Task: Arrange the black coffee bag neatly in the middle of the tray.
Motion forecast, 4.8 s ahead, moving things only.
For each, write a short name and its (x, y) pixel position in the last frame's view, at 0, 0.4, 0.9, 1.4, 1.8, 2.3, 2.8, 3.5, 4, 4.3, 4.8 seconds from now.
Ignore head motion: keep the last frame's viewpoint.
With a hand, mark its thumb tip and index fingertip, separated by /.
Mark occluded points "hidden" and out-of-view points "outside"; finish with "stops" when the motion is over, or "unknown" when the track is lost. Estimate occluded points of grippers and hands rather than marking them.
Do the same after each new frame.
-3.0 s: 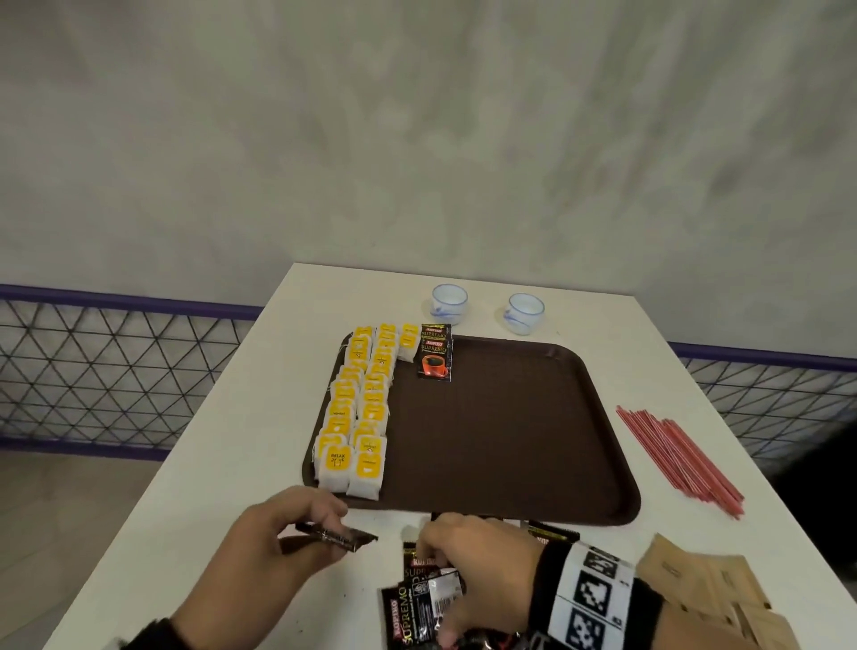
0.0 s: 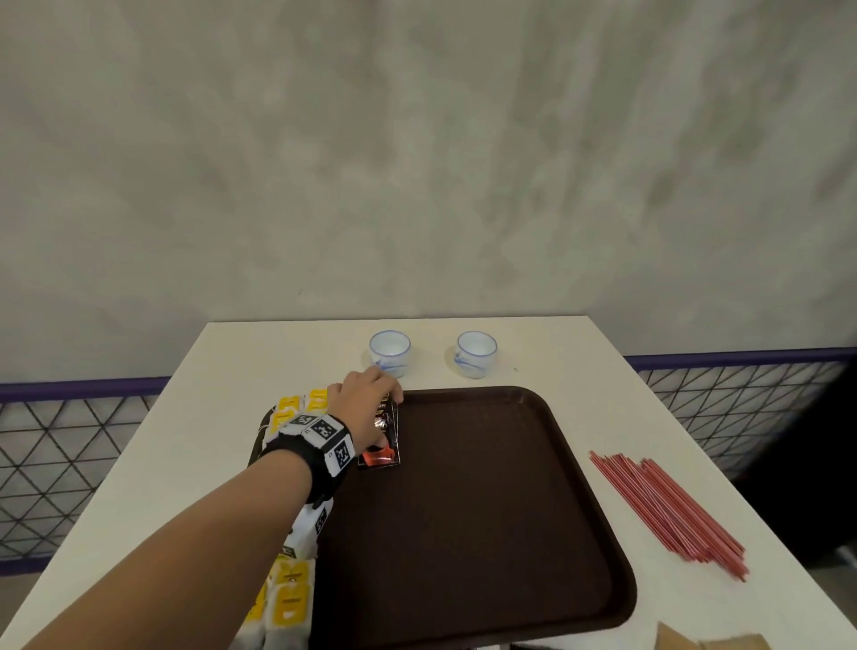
black coffee sachet: hidden hidden hidden (487, 596) (406, 431) (388, 463) (379, 462) (369, 448) stops
black coffee sachet: hidden hidden hidden outside (331, 643) outside outside (336, 522) (389, 478) (384, 481) (376, 481)

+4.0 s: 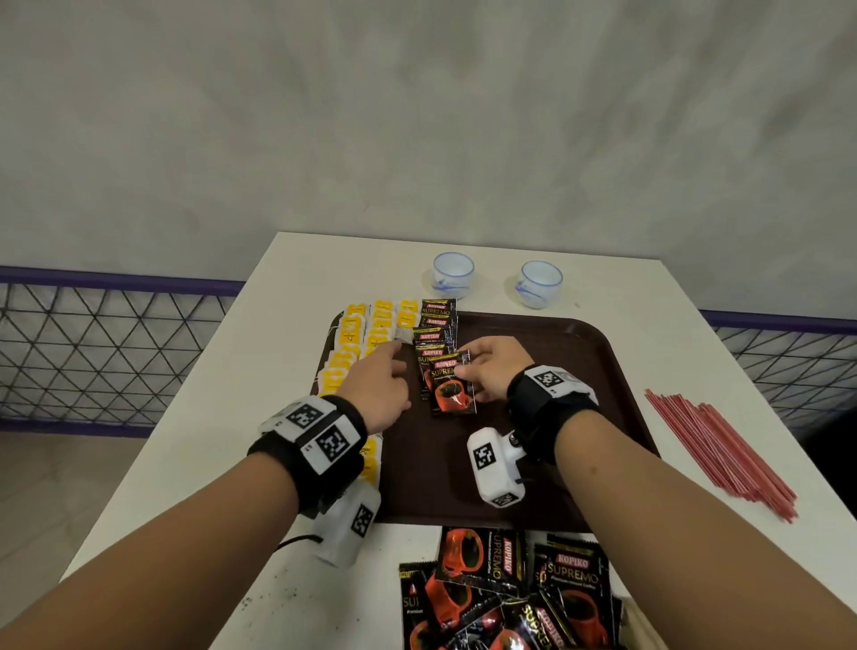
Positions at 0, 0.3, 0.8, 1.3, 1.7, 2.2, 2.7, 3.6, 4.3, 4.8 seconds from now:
black coffee sachet: (482, 556) (482, 556) (482, 556) (482, 556) (482, 556) (469, 552) (465, 457) (443, 400) (439, 379) (439, 379)
black coffee sachet: hidden hidden hidden hidden hidden hidden (309, 632) (397, 426) (435, 418) (439, 414)
left hand: (401, 383)/(399, 341) (427, 386)/(431, 341) (433, 384)/(422, 331) (422, 372)/(422, 323) (404, 634)/(427, 576) outside (335, 562)/(344, 561) (391, 427)/(408, 394) (420, 400)/(416, 385) (432, 398)/(415, 379)
right hand: (454, 370)/(455, 356) (447, 370)/(460, 354) (443, 372)/(455, 360) (449, 360)/(463, 355) (489, 603)/(461, 524) (490, 584)/(482, 561) (477, 446)/(463, 432) (453, 394)/(460, 370) (460, 392)/(471, 382) (451, 389)/(462, 385)

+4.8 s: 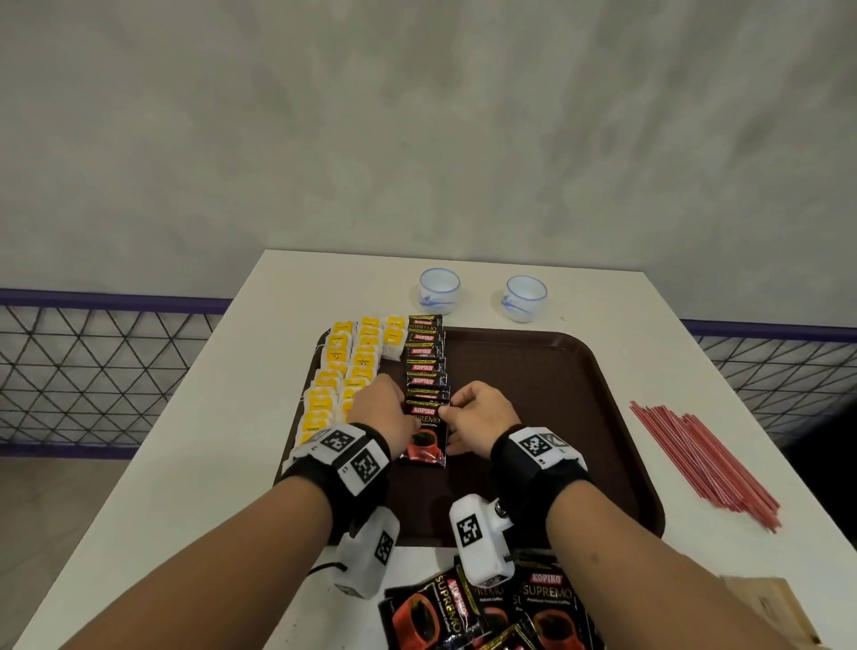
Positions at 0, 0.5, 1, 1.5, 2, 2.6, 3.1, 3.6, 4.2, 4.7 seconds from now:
black coffee sachet: (437, 611) (437, 611) (437, 611) (426, 618) (421, 594) (447, 435) (432, 458) (428, 430) stops
black coffee sachet: hidden hidden hidden hidden outside (403, 569) (382, 539) (416, 512) (438, 488) (435, 486)
left hand: (420, 417)/(402, 398) (421, 421)/(401, 400) (419, 399)/(398, 377) outside outside (378, 472)/(371, 459) (379, 492)/(400, 457) (424, 472)/(417, 421) (438, 463)/(409, 417) (433, 458)/(399, 401)
right hand: (438, 407)/(449, 403) (448, 417)/(449, 400) (453, 402)/(461, 384) outside/(430, 583) (452, 599)/(422, 562) (467, 450)/(472, 417) (432, 438)/(429, 409) (423, 425)/(420, 402) (452, 447)/(456, 422) (448, 466)/(448, 431)

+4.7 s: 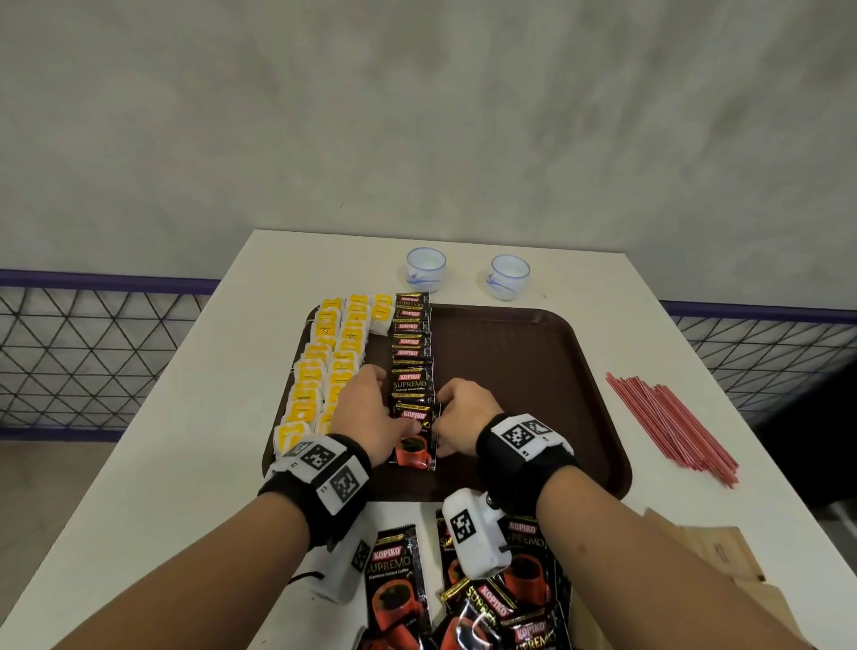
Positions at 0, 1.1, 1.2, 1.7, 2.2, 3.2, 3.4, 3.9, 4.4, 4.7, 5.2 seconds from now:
black coffee sachet: (414, 437) (401, 474) (401, 474) (401, 474) (401, 474) hidden hidden hidden hidden hidden hidden
black coffee sachet: (392, 580) (382, 565) (387, 571) (416, 440) (409, 456) hidden hidden (423, 471) stops
black coffee sachet: hidden hidden hidden (345, 523) (360, 509) (415, 479) (422, 486) (379, 450) (399, 441) (411, 446) (423, 466)
black coffee sachet: hidden hidden hidden (366, 589) (376, 566) (434, 536) (434, 547) (489, 482) (506, 488) (505, 484) (517, 484)
left hand: (416, 423)/(385, 371) (390, 643)/(382, 615) (378, 636)/(369, 618) (334, 523)/(338, 516) (351, 505)/(351, 496) (409, 467)/(409, 456) (427, 472)/(425, 470) (364, 447)/(375, 405) (379, 438)/(364, 443) (396, 454)/(390, 431) (409, 478)/(402, 474)
right hand: (431, 432)/(432, 401) (399, 594)/(375, 530) (398, 570)/(374, 533) (424, 439)/(431, 408) (413, 450)/(415, 411) (437, 457)/(423, 485) (441, 461)/(437, 480) (512, 445)/(506, 463) (536, 460)/(525, 476) (537, 457)/(528, 469) (549, 457)/(539, 470)

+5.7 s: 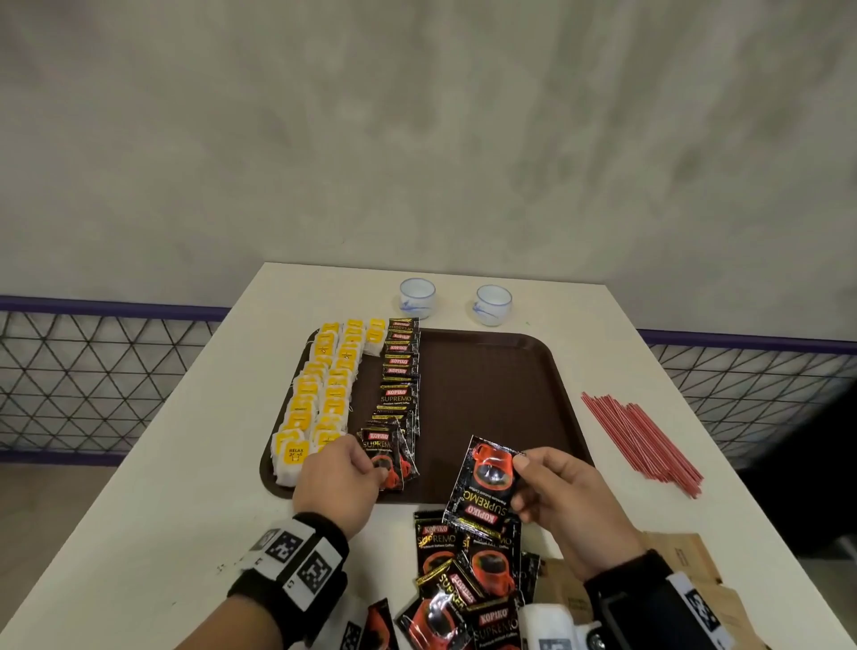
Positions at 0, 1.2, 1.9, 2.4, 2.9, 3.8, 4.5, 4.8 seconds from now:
black coffee sachet: (383, 458) (396, 440) (394, 459) stops
black coffee sachet: (483, 487) (408, 491) (457, 376) (443, 338) (454, 325) (405, 347) (439, 336) (435, 338)
left hand: (383, 460)/(368, 468) (384, 470)/(364, 400) (347, 485)/(347, 408) unknown
right hand: (514, 462)/(504, 474) (411, 450)/(409, 461) (477, 357)/(475, 359) (455, 324)/(453, 320) (469, 313)/(473, 303) (423, 347)/(428, 318) (449, 336)/(449, 331) (445, 337)/(448, 336)

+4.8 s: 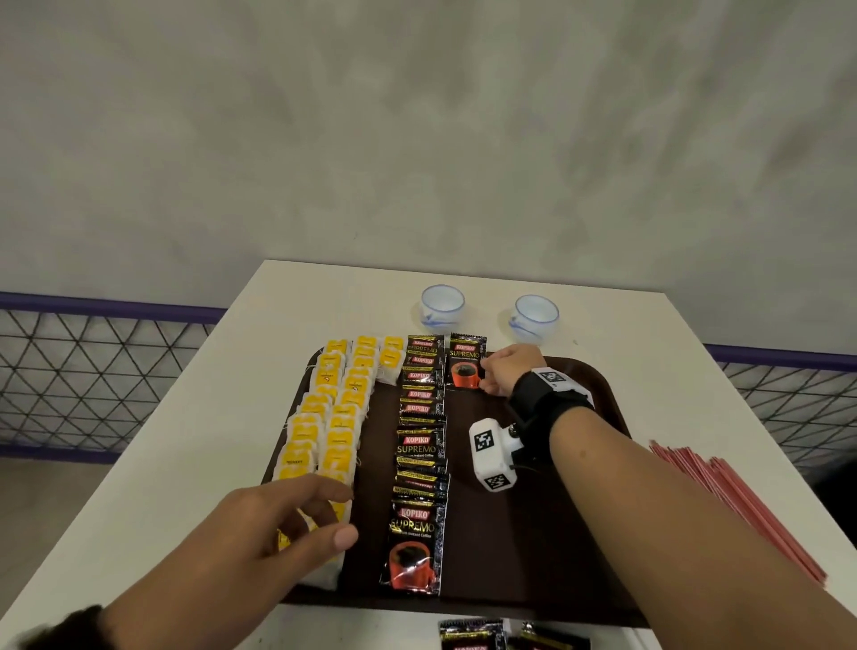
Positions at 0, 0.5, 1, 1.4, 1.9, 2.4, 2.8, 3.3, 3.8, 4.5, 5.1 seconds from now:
black coffee sachet: (466, 363) (465, 382) (465, 382) (465, 382) (465, 382) (465, 382) (465, 372) (482, 366) (476, 348) stops
black coffee sachet: outside outside outside (570, 637) (536, 534) (490, 412) (468, 406) (479, 403) (469, 386) (477, 368) (465, 364)
black coffee sachet: hidden hidden hidden outside outside outside (372, 600) (404, 465) (446, 410) (472, 398) (471, 396)
left hand: (335, 563)/(361, 501) (383, 625)/(390, 548) outside outside outside outside/(382, 598) (388, 583)/(383, 525) (411, 446)/(412, 452) (445, 403)/(454, 366) (469, 381)/(470, 350) (448, 351)/(451, 348)
right hand: (479, 364)/(483, 364) (500, 371)/(498, 360) outside outside/(584, 643) (567, 520)/(586, 521) (496, 386)/(496, 384) (463, 384)/(489, 368) (477, 389)/(497, 364) (471, 370)/(485, 345) (472, 403)/(487, 365) (463, 415)/(478, 364)

